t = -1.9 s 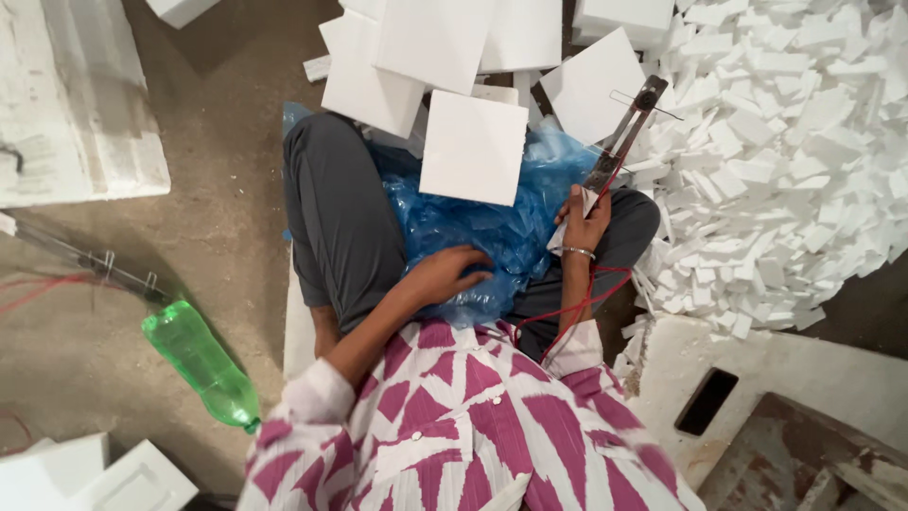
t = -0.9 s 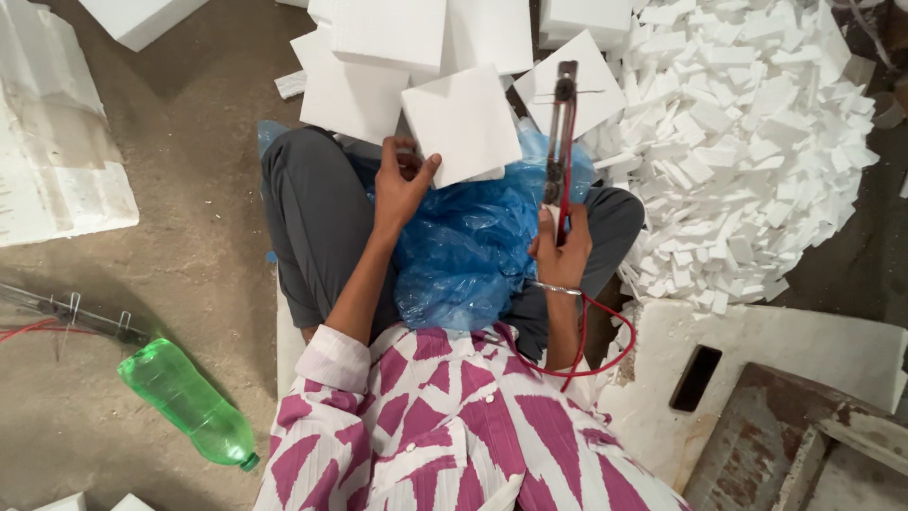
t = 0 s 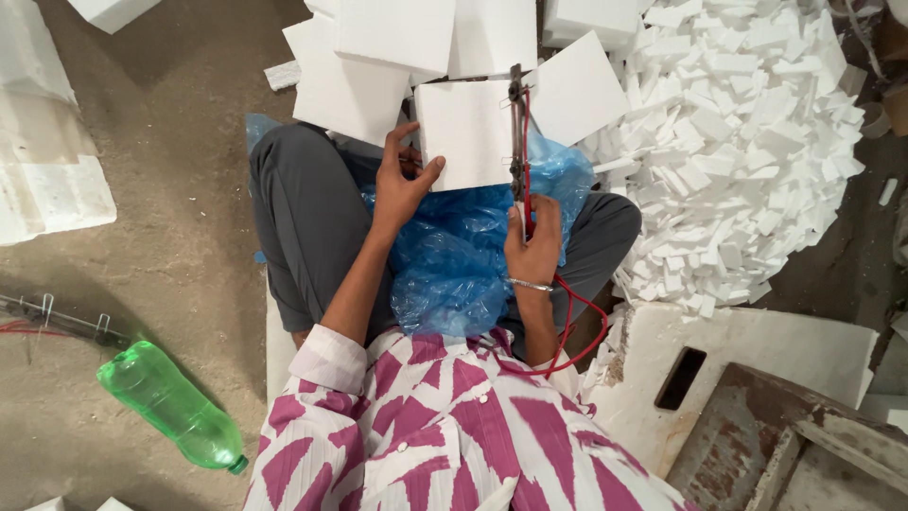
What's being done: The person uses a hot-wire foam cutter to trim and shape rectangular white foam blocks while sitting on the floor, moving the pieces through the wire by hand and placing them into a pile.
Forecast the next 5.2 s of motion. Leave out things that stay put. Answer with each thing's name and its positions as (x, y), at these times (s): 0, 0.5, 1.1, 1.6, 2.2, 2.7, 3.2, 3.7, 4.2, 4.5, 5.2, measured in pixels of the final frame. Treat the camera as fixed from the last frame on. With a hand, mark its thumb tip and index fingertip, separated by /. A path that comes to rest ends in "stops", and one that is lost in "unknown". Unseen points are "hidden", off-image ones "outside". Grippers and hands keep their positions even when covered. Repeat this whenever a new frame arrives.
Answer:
hot-wire foam cutter with red cable: (519, 148) (511, 144) (489, 148) (475, 146) (466, 146) (628, 44) (658, 20) (645, 29) (549, 113) (521, 124) (497, 138)
square white foam block: (468, 135) (469, 130) (469, 131) (475, 129) (476, 126) (483, 126) (508, 80) (487, 103) (480, 117) (470, 128) (460, 130)
left hand: (442, 161)/(416, 126) (440, 160)/(421, 123) (436, 165)/(418, 131) (442, 163)/(423, 130) (442, 163)/(418, 135) (443, 143)/(426, 126) (478, 116)/(430, 108) (445, 125)/(422, 115) (445, 129)/(419, 117) (437, 134)/(413, 120) (423, 153)/(407, 127)
right hand: (513, 207)/(526, 199) (506, 201)/(517, 192) (486, 205)/(499, 197) (479, 207)/(490, 197) (478, 207)/(487, 198) (611, 115)/(615, 117) (643, 78)/(647, 85) (635, 88)/(638, 92) (559, 172)/(568, 164) (531, 182)/(542, 169) (500, 195)/(511, 185)

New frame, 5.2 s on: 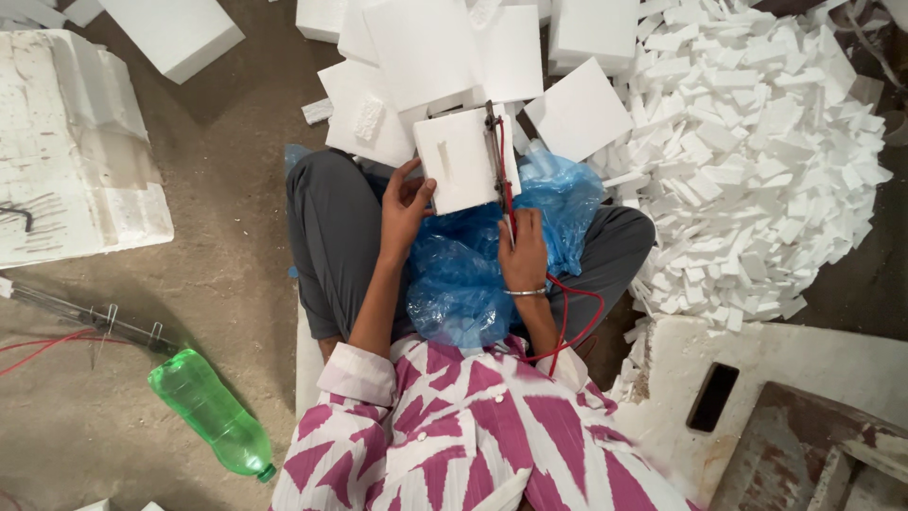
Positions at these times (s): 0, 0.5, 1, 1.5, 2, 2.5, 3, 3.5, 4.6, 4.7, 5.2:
hot-wire foam cutter with red cable: (499, 168) (477, 167) (458, 166) (445, 169) (442, 172) (649, 101) (692, 102) (688, 91) (557, 137) (538, 130) (530, 129)
square white foam block: (464, 160) (456, 156) (453, 152) (452, 150) (457, 148) (427, 188) (165, 459) stops
square white foam block: (423, 48) (423, 48) (423, 48) (423, 48) (423, 48) (423, 48) (423, 48) outside (497, 120) (492, 125) (488, 125)
left hand: (430, 182)/(418, 160) (423, 179)/(409, 156) (420, 179)/(405, 157) (421, 178)/(405, 155) (427, 175)/(411, 156) (372, 170)/(373, 145) (332, 55)/(311, 36) (445, 22)/outside (467, 139)/(434, 104) (466, 142)/(435, 109) (464, 144)/(438, 113)
right hand: (503, 221)/(514, 212) (479, 222)/(492, 215) (466, 225)/(478, 212) (459, 227)/(469, 214) (461, 226)/(469, 217) (618, 164)/(632, 156) (647, 137)/(664, 137) (640, 129)/(657, 129) (554, 193)/(562, 185) (539, 190)/(547, 182) (527, 187)/(534, 178)

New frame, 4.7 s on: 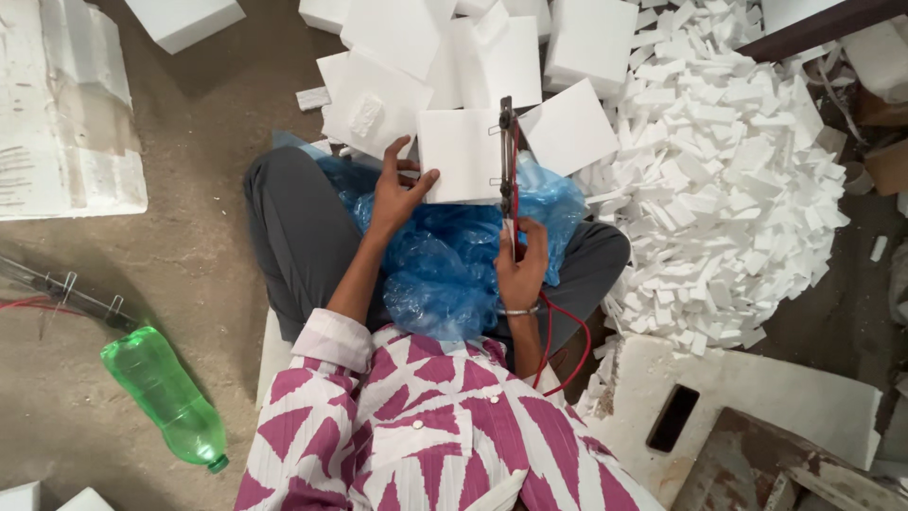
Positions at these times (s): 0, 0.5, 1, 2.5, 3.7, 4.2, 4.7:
hot-wire foam cutter with red cable: (508, 170) (499, 170) (493, 174) (451, 173) (630, 180) (524, 177) (497, 179)
square white foam block: (464, 156) (462, 157) (463, 159) (464, 155) (439, 164) (454, 172) (455, 170)
left hand: (435, 174)/(405, 136) (433, 176)/(409, 142) (433, 176)/(411, 141) (428, 184)/(413, 150) (397, 174)/(372, 148) (415, 171)/(388, 148) (421, 166)/(402, 148)
right hand: (506, 231)/(514, 223) (493, 228)/(501, 218) (489, 228)/(498, 220) (453, 231)/(464, 219) (589, 222)/(599, 222) (521, 240)/(532, 228) (501, 240)/(511, 229)

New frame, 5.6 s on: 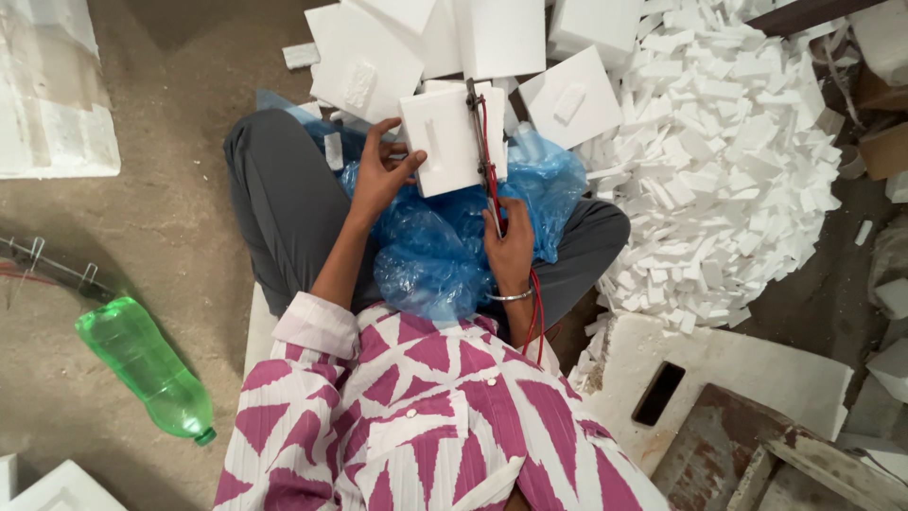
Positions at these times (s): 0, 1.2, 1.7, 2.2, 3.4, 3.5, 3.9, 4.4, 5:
hot-wire foam cutter with red cable: (482, 153) (441, 159) (654, 128) (678, 137) (527, 134) (514, 131) (495, 125) (485, 129) (465, 129)
square white foam block: (448, 141) (455, 136) (386, 156) hidden hidden hidden hidden hidden hidden
square white foam block: (365, 64) (365, 64) (365, 64) (365, 64) (455, 116) stops
left hand: (421, 155)/(397, 120) (423, 153)/(398, 120) (314, 138)/(296, 91) (335, 67)/(285, 31) (428, 151)/(402, 121) (428, 152)/(402, 121) (427, 155)/(402, 125) (425, 153)/(402, 121) (418, 153)/(404, 122)
right hand: (485, 210)/(497, 200) (452, 219)/(460, 210) (610, 185)/(618, 185) (631, 181)/(646, 185) (515, 195)/(529, 186) (506, 192)/(520, 180) (492, 188)/(501, 181) (480, 187)/(493, 180) (461, 189)/(475, 182)

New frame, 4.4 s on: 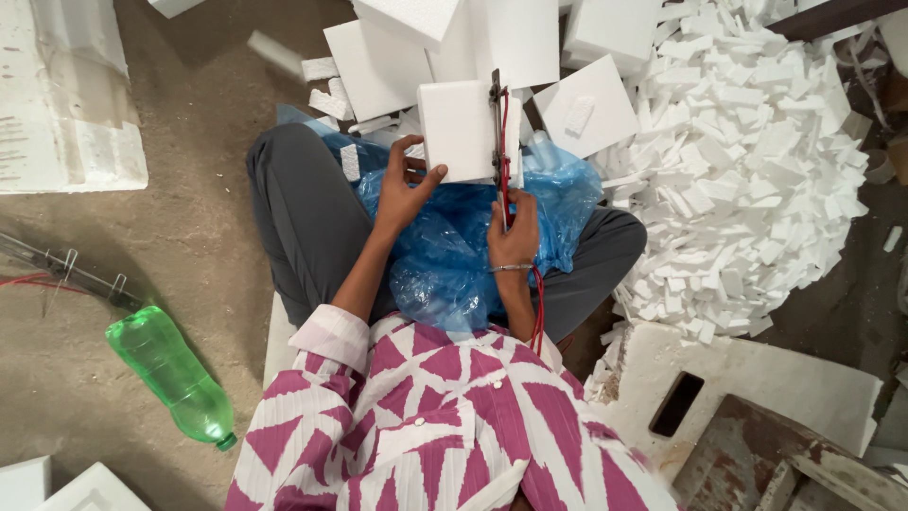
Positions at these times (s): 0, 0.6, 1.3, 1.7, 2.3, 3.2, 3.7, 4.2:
hot-wire foam cutter with red cable: (501, 145) (481, 144) (460, 150) (537, 146) (670, 157) (552, 139) (522, 133) (515, 131)
left hand: (442, 168)/(419, 137) (434, 168)/(421, 138) (438, 169)/(423, 140) (431, 167)/(425, 148) (419, 145)/(399, 122) (440, 130)/(424, 103) (443, 133)/(425, 106) (448, 145)/(429, 109)
right hand: (496, 201)/(509, 194) (477, 203)/(491, 197) (462, 209)/(472, 200) (513, 215)/(527, 207) (627, 201)/(634, 205) (548, 201)/(562, 195) (524, 191)/(538, 182) (512, 191)/(525, 180)

